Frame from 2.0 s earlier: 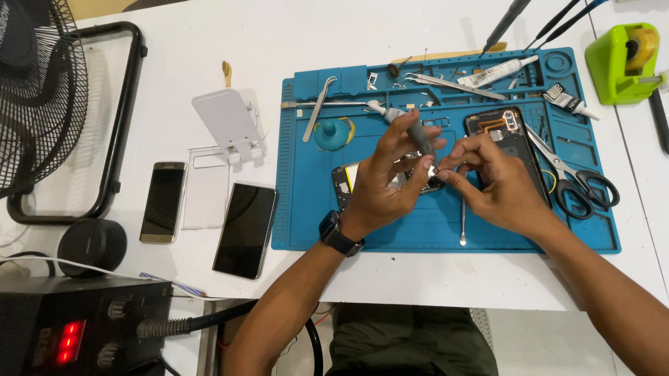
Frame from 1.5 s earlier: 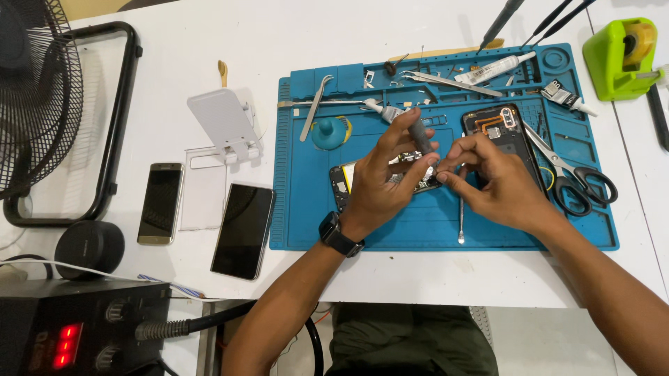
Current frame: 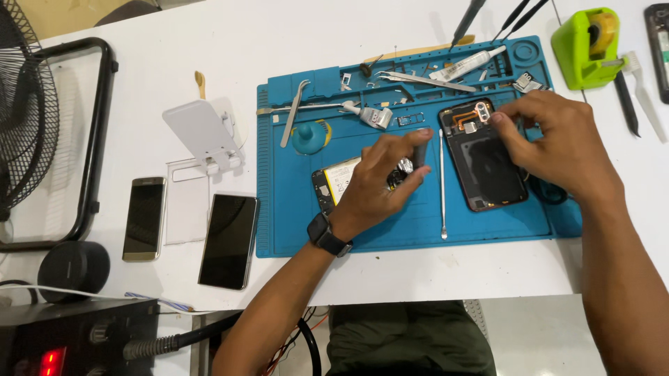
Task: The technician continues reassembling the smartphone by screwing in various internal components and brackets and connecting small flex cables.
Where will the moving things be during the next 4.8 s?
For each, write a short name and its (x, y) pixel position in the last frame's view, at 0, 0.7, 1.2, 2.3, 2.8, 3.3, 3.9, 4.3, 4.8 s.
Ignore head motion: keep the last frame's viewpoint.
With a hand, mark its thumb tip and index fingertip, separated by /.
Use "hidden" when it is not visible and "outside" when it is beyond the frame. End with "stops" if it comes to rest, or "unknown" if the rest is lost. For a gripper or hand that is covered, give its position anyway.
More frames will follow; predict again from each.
gray precision screwdriver: (419, 154) (422, 154) (423, 152) (422, 156) (403, 143) (382, 129) (388, 130) (373, 125) (372, 129)
left hand: (427, 174)/(425, 138) (423, 172)/(429, 132) (428, 175)/(431, 132) (437, 184)/(431, 135) (417, 167)/(401, 119) (404, 150)/(363, 105) (407, 151)/(373, 106) (398, 148)/(349, 101) (399, 153)/(347, 105)
right hand: (498, 118)/(498, 121) (493, 133)/(495, 128) (477, 128)/(483, 125) (457, 131)/(469, 117) (447, 139)/(461, 117) (421, 167)/(430, 135) (419, 167)/(428, 135) (420, 164)/(423, 139) (424, 169)/(429, 141)

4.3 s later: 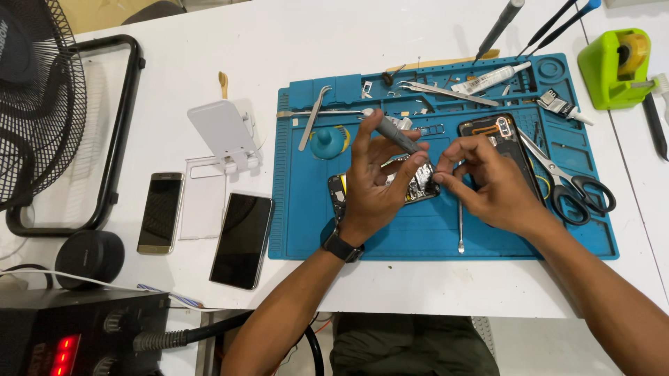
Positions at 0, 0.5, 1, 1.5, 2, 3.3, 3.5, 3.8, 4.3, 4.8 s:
gray precision screwdriver: (397, 136) (396, 140) (411, 151) (427, 156) (402, 139) (397, 150) (401, 151) (409, 153) (420, 120) (423, 115)
left hand: (420, 160)/(375, 110) (421, 165)/(373, 115) (427, 170)/(395, 124) (436, 174)/(426, 131) (422, 162)/(381, 115) (420, 175)/(376, 129) (422, 177)/(383, 135) (426, 178)/(395, 135) (433, 144)/(414, 91) (432, 136)/(422, 87)
right hand: (440, 177)/(445, 152) (444, 181)/(451, 154) (441, 184)/(448, 157) (441, 184)/(448, 163) (445, 176)/(457, 162) (452, 180)/(465, 163) (452, 181)/(464, 164) (448, 180)/(460, 164) (444, 167)/(445, 145) (447, 162)/(435, 140)

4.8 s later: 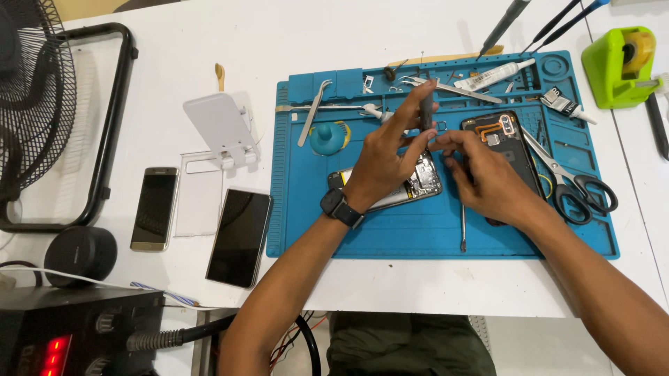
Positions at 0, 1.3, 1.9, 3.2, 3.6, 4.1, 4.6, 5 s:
black and red phone back cover: (502, 157) (502, 157) (502, 157) (502, 157) (502, 157) (501, 172) (495, 170) (495, 170)
left hand: (435, 132)/(427, 81) (431, 147)/(437, 95) (440, 135)/(436, 94) (441, 139)/(436, 97) (434, 138)/(430, 91) (434, 141)/(438, 98) stops
right hand: (449, 158)/(437, 136) (478, 135)/(483, 119) (495, 127)/(493, 123) (545, 150)/(547, 143) (538, 149)/(529, 141) (520, 143)/(514, 133) (508, 138)/(507, 133) (515, 137)/(513, 135)

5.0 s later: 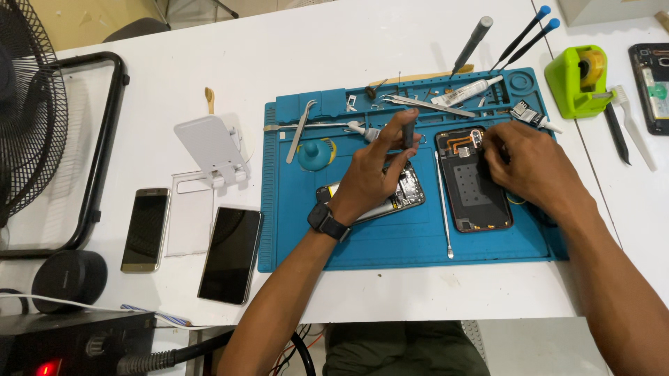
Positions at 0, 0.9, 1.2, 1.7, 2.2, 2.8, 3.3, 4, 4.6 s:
gray precision screwdriver: (408, 134) (402, 133) (403, 132) (401, 133) (371, 120) (395, 138) (402, 155) hidden hidden
black and red phone back cover: (474, 180) (474, 180) (474, 180) (474, 180) (477, 176) (492, 162) (487, 161) (438, 153) (443, 159)
left hand: (412, 156)/(410, 113) (411, 157)/(403, 112) (410, 156)/(402, 112) (410, 157)/(402, 113) (390, 138)/(347, 100) (374, 154)/(386, 133) (392, 146)/(394, 130) (425, 174)/(425, 152) (424, 176)/(434, 159)
right hand: (490, 148)/(488, 146) (479, 151)/(482, 150) (462, 199)/(456, 191) (464, 182)/(460, 181) (450, 182)/(471, 137) (490, 160)/(494, 147) (501, 156)/(492, 149) (481, 160)/(471, 161) (486, 160)/(475, 167)

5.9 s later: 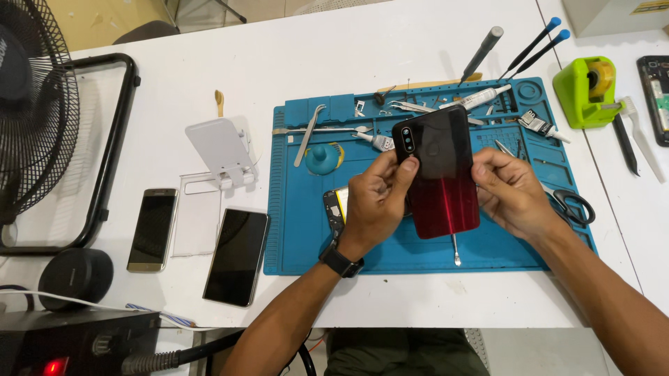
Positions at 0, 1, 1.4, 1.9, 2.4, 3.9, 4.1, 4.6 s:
black and red phone back cover: (439, 172) (444, 168) (444, 168) (445, 168) (443, 169) (465, 168) (460, 169) (447, 179)
left hand: (414, 166)/(421, 164) (418, 173)/(417, 147) (419, 176)/(418, 154) (418, 172)/(417, 154) (418, 173)/(414, 161) (475, 230)/(464, 168) (465, 217)/(462, 175) (449, 201)/(450, 191)
right hand: (477, 170)/(465, 172) (484, 166)/(469, 166) (483, 167)/(469, 167) (484, 166)/(470, 164) (470, 181)/(463, 167) (468, 194)/(470, 128) (464, 196)/(461, 136) (449, 204)/(447, 149)

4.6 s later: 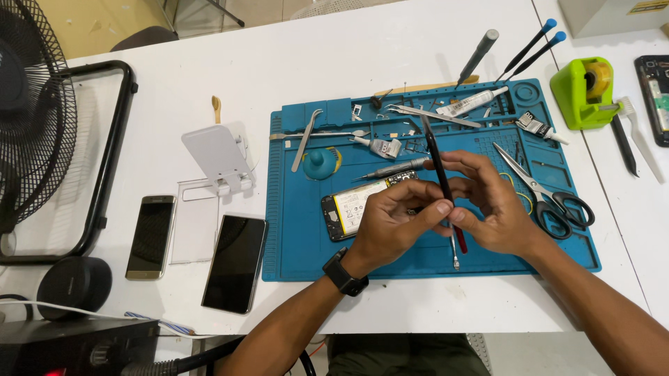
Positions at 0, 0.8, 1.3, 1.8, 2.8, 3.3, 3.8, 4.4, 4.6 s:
black and red phone back cover: (444, 184) (445, 191) (476, 183) (477, 197) (477, 187) (436, 177) (419, 168) (381, 183) (359, 184)
left hand: (446, 206)/(447, 195) (447, 207)/(447, 191) (414, 187)/(404, 167) (432, 200)/(409, 153) (424, 190)/(421, 156) (432, 203)/(411, 150) (411, 218)/(398, 148) (363, 213)/(378, 167) (339, 216)/(356, 167)
right hand: (447, 209)/(444, 153) (455, 208)/(440, 162) (514, 161)/(439, 170) (509, 164)/(448, 189) (518, 162)/(440, 177) (462, 172)/(458, 158) (454, 197)/(439, 164) (408, 228)/(398, 214) (408, 230)/(400, 216)

